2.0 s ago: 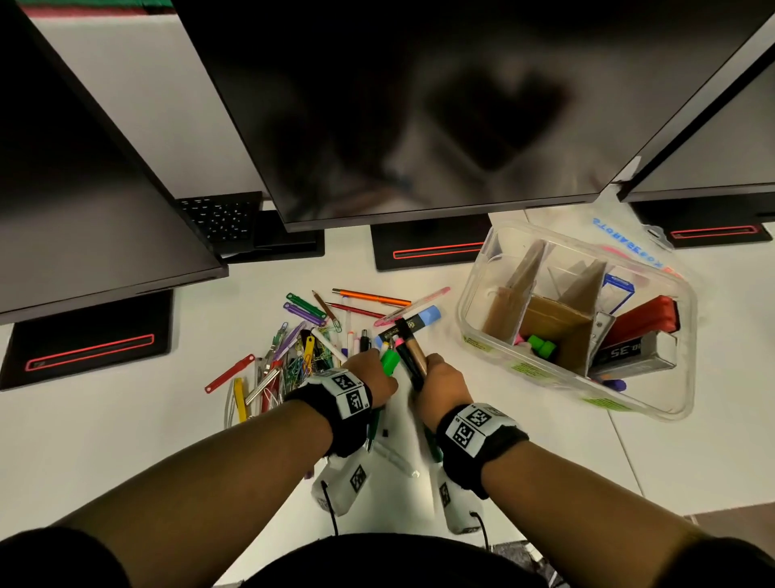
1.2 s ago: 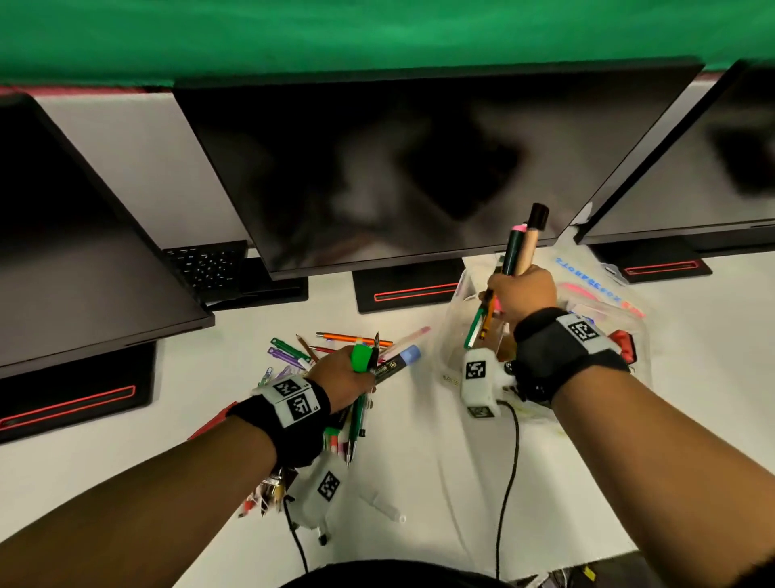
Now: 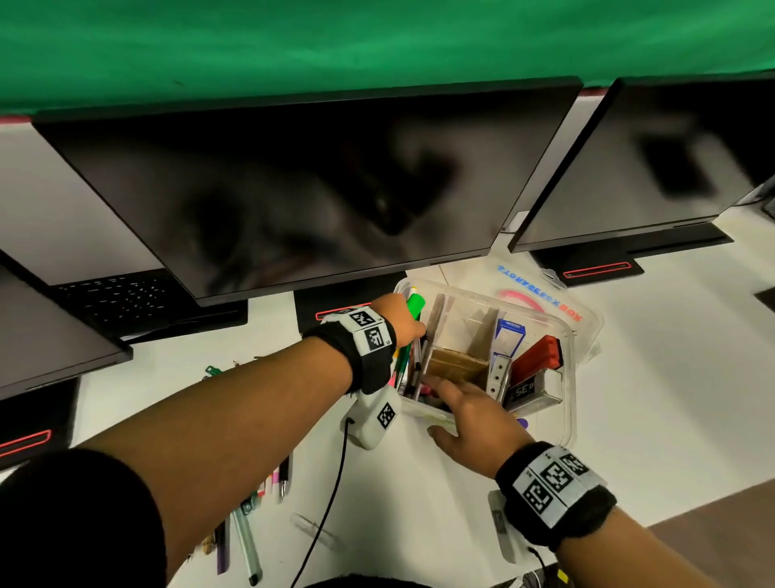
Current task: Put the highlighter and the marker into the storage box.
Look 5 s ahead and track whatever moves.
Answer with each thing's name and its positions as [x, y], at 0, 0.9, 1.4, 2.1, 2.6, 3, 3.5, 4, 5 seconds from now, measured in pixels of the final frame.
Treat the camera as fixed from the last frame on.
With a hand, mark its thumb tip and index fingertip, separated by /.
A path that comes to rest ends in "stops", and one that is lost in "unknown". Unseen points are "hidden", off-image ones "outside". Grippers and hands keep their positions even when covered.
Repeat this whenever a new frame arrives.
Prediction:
green highlighter bunched with pens: [412, 318] [401, 357] stops
blue highlighter: [334, 384] [334, 384] [334, 384] [347, 379] [349, 379] [349, 379] [355, 373] [367, 387] [336, 377]
bunch of white and black pens: [278, 432] [278, 432] [278, 432] [308, 461] [307, 437] [302, 433] [318, 408] [335, 413] [326, 391]
teal pen bunched with other pens: hidden [248, 453] [248, 453] [245, 418] [253, 424] [258, 429] [271, 384] [279, 376] [293, 368]
dark red pencil: [263, 384] [263, 384] [263, 384] [263, 384] [263, 384] [263, 384] [263, 384] [263, 384] [282, 373]
left hand: [423, 330]/[407, 330] [228, 407]/[244, 399] [213, 492]/[254, 445] [274, 446]/[263, 428] [266, 453]/[259, 420] [253, 458]/[242, 421] [259, 405]/[257, 383] [281, 397]/[263, 392] [286, 380]/[285, 358]
right hand: [427, 424]/[419, 370] [315, 435]/[306, 426] [282, 461]/[264, 426] [299, 448]/[322, 410] [321, 451]/[336, 412] [330, 437]/[336, 421] [336, 422]/[330, 389] [346, 415]/[348, 398] [333, 413]/[337, 383]

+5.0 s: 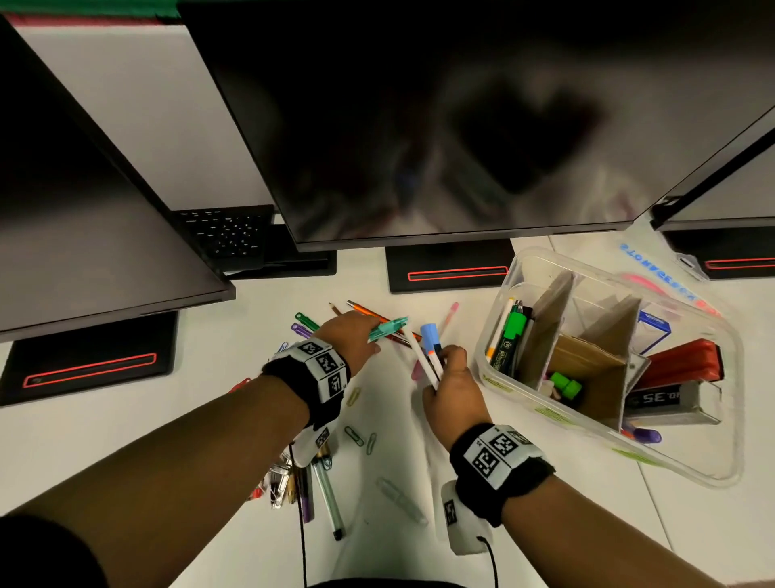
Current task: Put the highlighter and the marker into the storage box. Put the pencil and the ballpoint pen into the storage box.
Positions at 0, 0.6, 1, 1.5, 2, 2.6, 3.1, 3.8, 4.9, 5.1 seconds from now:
blue highlighter: [434, 347] [427, 326] [429, 331] [553, 256] [558, 263] [547, 300] [537, 336] hidden hidden hidden
pink pen: [440, 332] [439, 324] [435, 338] [528, 270] [537, 265] [503, 322] hidden hidden hidden hidden
bunch of white and black pens: [423, 360] [427, 329] [421, 329] [568, 257] [555, 259] [514, 319] [516, 336] hidden hidden hidden
teal pen bunched with other pens: [385, 330] [403, 348] [396, 352] [396, 299] [395, 295] [412, 285] [471, 281] [491, 313] stops
orange pen: [378, 319] [404, 354] [408, 332] [413, 300] [388, 346] [446, 324] [498, 304] [505, 328] [445, 325] [445, 325]
dark red pencil: [392, 338] hidden hidden hidden [401, 352] [415, 347] [494, 318] [492, 339] [430, 328] [430, 328]
left hand: [379, 341]/[376, 317] [382, 348]/[386, 342] [374, 352]/[380, 343] [396, 312]/[385, 307] [406, 316]/[396, 328] [431, 306]/[417, 312] [504, 321]/[505, 307] [523, 314]/[527, 291] [197, 383]/[220, 367] [187, 412]/[210, 389]
right hand: [429, 385]/[434, 353] [430, 349]/[441, 349] [416, 359]/[430, 358] [511, 290]/[511, 290] [511, 285]/[519, 288] [499, 333]/[500, 322] [544, 359]/[529, 336] [528, 402]/[508, 371] [332, 384]/[327, 355] [346, 357]/[338, 314]

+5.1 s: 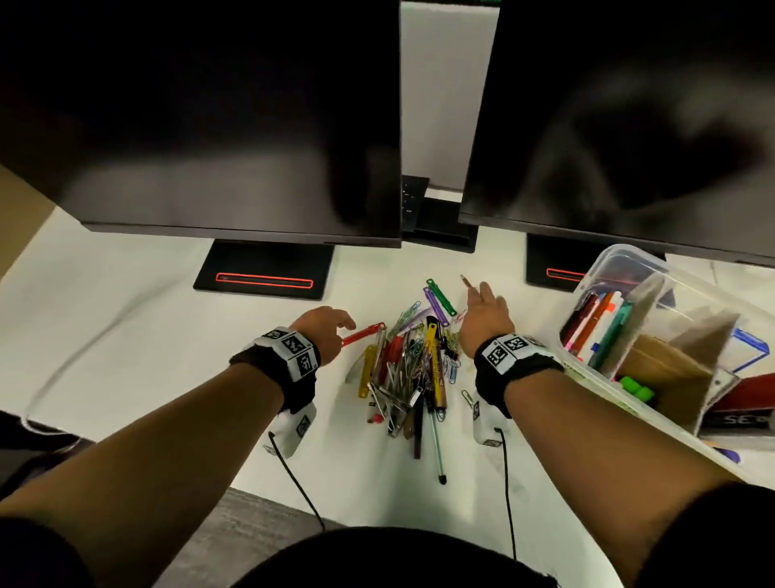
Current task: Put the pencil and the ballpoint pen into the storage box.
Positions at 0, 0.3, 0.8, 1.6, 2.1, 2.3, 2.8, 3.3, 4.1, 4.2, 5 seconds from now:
short brown pencil: [469, 286] [466, 290] [478, 349] hidden hidden hidden hidden hidden hidden hidden hidden
purple-capped marker bunched with a thin pen: [418, 429] [418, 429] [418, 429] [430, 412] [437, 401] [452, 361] [450, 369] [461, 350] [458, 327] [462, 330] [429, 341]
bunch of black-capped gold and yellow markers: [435, 364] [435, 364] [438, 356] [440, 341] [372, 327] [372, 324] [429, 380] [428, 355] [417, 362] [429, 368] [413, 362]
bunch of colored paper clips and binder clips: [451, 352] [451, 352] [451, 352] [483, 384] [497, 382] stops
left hand: [336, 333]/[353, 321] [366, 335]/[392, 322] [446, 359]/[430, 344] [447, 364]/[438, 345] [382, 340]/[382, 322] [362, 347]/[375, 346] [420, 392]/[414, 380] [420, 374]/[414, 378] [396, 376]/[395, 374] [411, 381]/[408, 381] [398, 371]/[395, 360]
right hand: [475, 328]/[473, 288] [471, 326]/[464, 307] [489, 378]/[483, 354] [482, 385]/[475, 380] [429, 434]/[425, 425] [447, 417]/[454, 410] [483, 409]/[483, 388] [484, 383]/[490, 384] [469, 369]/[463, 368] [468, 365]/[467, 364] [446, 366]/[448, 376]

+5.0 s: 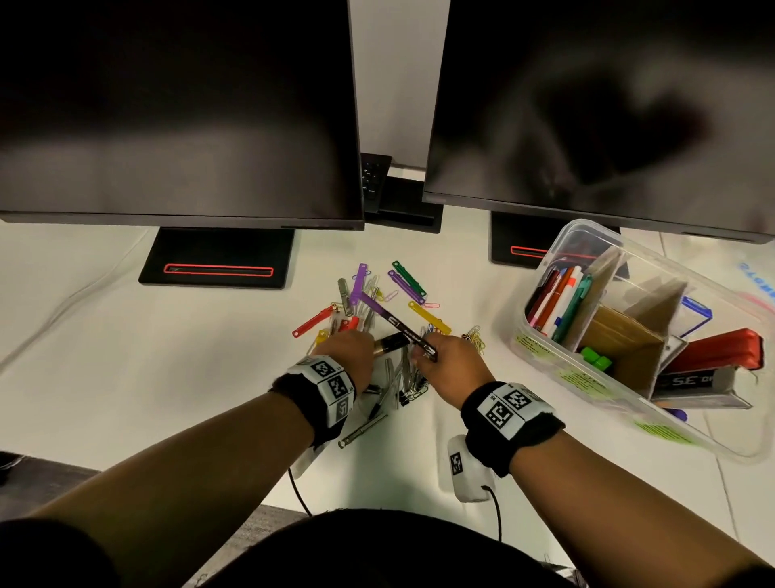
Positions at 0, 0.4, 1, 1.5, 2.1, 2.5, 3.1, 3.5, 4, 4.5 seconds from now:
purple-capped marker bunched with a thin pen: [398, 325] [392, 320] [411, 315] [467, 257] [615, 247] [604, 259] [561, 275] [564, 273] [560, 288] hidden
bunch of black-capped gold and yellow markers: [383, 347] [354, 327] [331, 327] [345, 324] [340, 325] [343, 328] [335, 319] [344, 313] [445, 275] [579, 265]
left hand: [368, 358]/[364, 346] [351, 350]/[343, 347] [327, 340]/[320, 343] [345, 348]/[326, 314] [335, 346]/[323, 326] [332, 347]/[325, 334] [333, 339]/[323, 331] [345, 331]/[333, 327] [457, 292]/[459, 296] [601, 280]/[587, 288]
right hand: [416, 350]/[419, 359] [424, 343]/[414, 338] [453, 334]/[452, 329] [484, 295]/[484, 294] [600, 298]/[594, 295] [577, 283]/[562, 296] [551, 295]/[547, 280] [549, 279]/[560, 261] [577, 318]/[563, 311] [580, 378]/[568, 333]

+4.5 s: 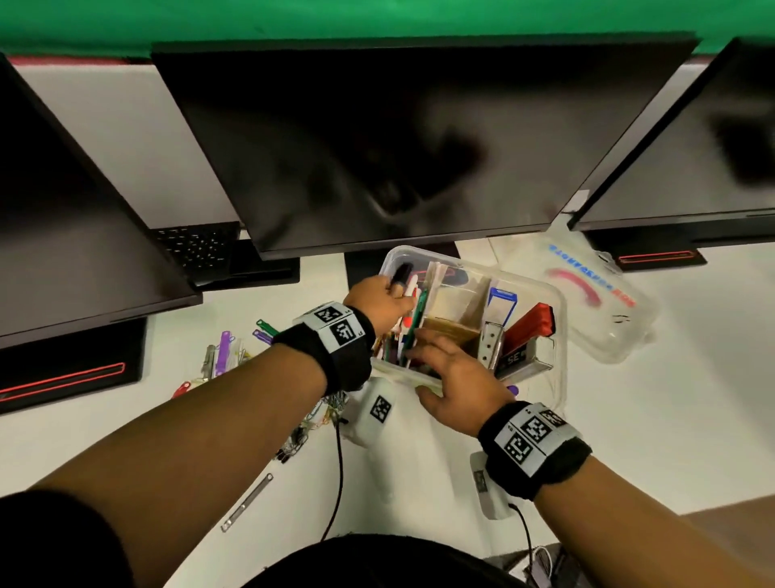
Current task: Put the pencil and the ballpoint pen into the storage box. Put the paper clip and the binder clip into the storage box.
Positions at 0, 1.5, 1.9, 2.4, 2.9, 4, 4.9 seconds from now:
bunch of black-capped gold and yellow markers: [398, 287] [392, 314] stops
red paper fastener strip: hidden [169, 400] [235, 394] [268, 393] [258, 387] [265, 384] [267, 383]
yellow paper fastener strip: hidden [169, 422] [232, 416] [263, 416] [264, 413] hidden hidden
bunch of colored paper clips and binder clips: [322, 412] [332, 397] [334, 398] [321, 404] [292, 421] [292, 421] [326, 398]
left hand: [412, 297]/[405, 306] [180, 443]/[168, 413] [236, 434]/[235, 398] [264, 434]/[270, 398] [266, 429]/[272, 380] [260, 412]/[265, 394] [288, 448]/[267, 397]
right hand: [417, 386]/[402, 349] [343, 436]/[346, 396] [354, 470]/[382, 402] [337, 445]/[339, 401] [307, 404]/[292, 378] [378, 333]/[383, 317] [316, 454]/[328, 434]

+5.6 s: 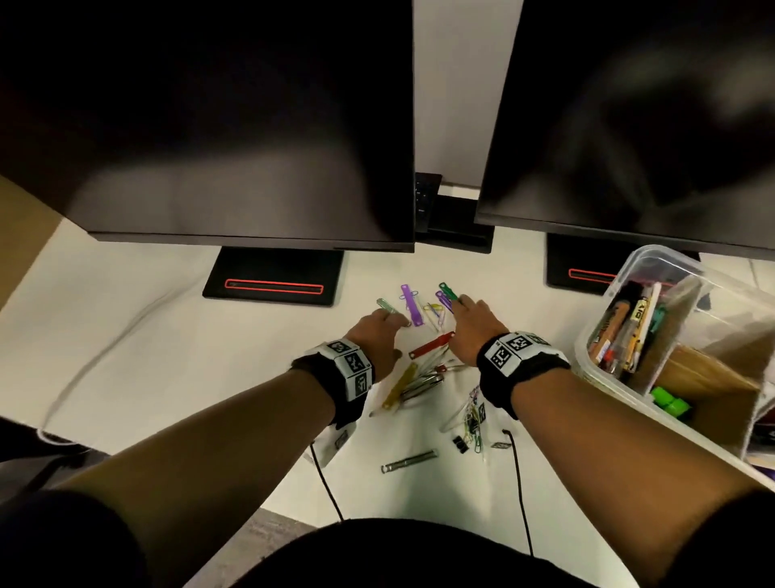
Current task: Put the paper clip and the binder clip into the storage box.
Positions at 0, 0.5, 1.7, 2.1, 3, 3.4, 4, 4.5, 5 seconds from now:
green paper fastener strip: [448, 293] [445, 351] [461, 369] [461, 369] hidden hidden [483, 328] [454, 313] [502, 308]
purple paper fastener strip: [444, 301] [444, 364] [462, 386] [462, 386] [463, 385] [464, 372] hidden hidden hidden
purple paper fastener strip: [412, 304] [409, 307] [435, 353] [406, 343] [406, 366] [415, 355] [370, 300] [384, 302] [398, 304]
yellow paper fastener strip: hidden hidden [499, 392] [486, 359] [475, 359] hidden hidden hidden hidden
yellow paper fastener strip: [400, 386] [400, 386] [400, 386] [400, 386] [394, 390] [365, 315] [368, 306] [371, 298] [402, 320]
left hand: [398, 350]/[404, 316] [389, 353]/[415, 310] [429, 366]/[424, 348] [407, 350]/[403, 336] [412, 360]/[387, 350] [407, 361]/[399, 359] [368, 310]/[363, 311] [367, 312]/[359, 299] [399, 319]/[386, 318]
right hand: [452, 337]/[452, 299] [482, 398]/[449, 353] [515, 388]/[514, 383] [497, 374]/[480, 345] [468, 363]/[481, 364] [468, 378]/[476, 378] [475, 335]/[482, 345] [458, 319]/[462, 328] [480, 313]/[481, 322]

